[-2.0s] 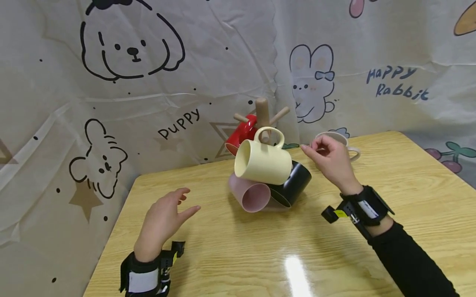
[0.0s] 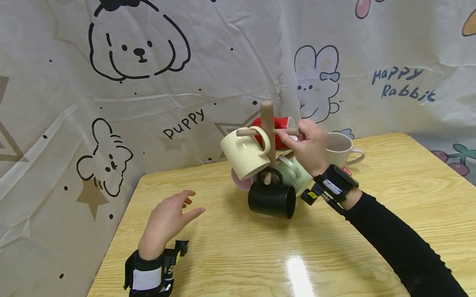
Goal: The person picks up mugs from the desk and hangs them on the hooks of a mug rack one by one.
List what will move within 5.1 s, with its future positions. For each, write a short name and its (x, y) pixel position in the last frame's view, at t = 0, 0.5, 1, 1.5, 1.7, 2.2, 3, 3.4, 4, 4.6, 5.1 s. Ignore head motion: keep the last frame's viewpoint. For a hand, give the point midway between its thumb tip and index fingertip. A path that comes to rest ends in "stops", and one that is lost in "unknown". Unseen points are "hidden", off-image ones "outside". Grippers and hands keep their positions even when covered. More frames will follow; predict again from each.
beige-gray mug: (335, 153) (335, 153) (335, 153) (335, 153) (335, 153) (334, 153) (353, 145) (355, 159) (308, 193) (268, 212) (266, 221)
left hand: (196, 200) (194, 199) (196, 199) (197, 199) (197, 200) (195, 202) (193, 200) (195, 200) (195, 200) (196, 200) (206, 201)
right hand: (284, 138) (272, 143) (270, 144) (303, 145) (329, 127) (341, 152) (369, 147) (376, 156) (333, 180) (297, 197) (294, 199)

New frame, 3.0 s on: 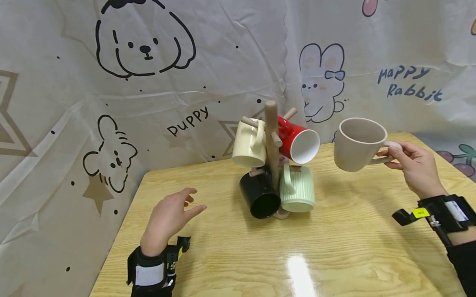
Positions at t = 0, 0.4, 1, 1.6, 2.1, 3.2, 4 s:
beige-gray mug: (358, 144) (361, 158) (315, 189) (275, 208) (273, 217) (272, 211) (263, 186)
left hand: (197, 198) (199, 197) (199, 198) (200, 197) (210, 198) (262, 186) (248, 168)
right hand: (374, 146) (381, 155) (338, 179) (301, 196) (298, 198) (295, 194) (321, 179)

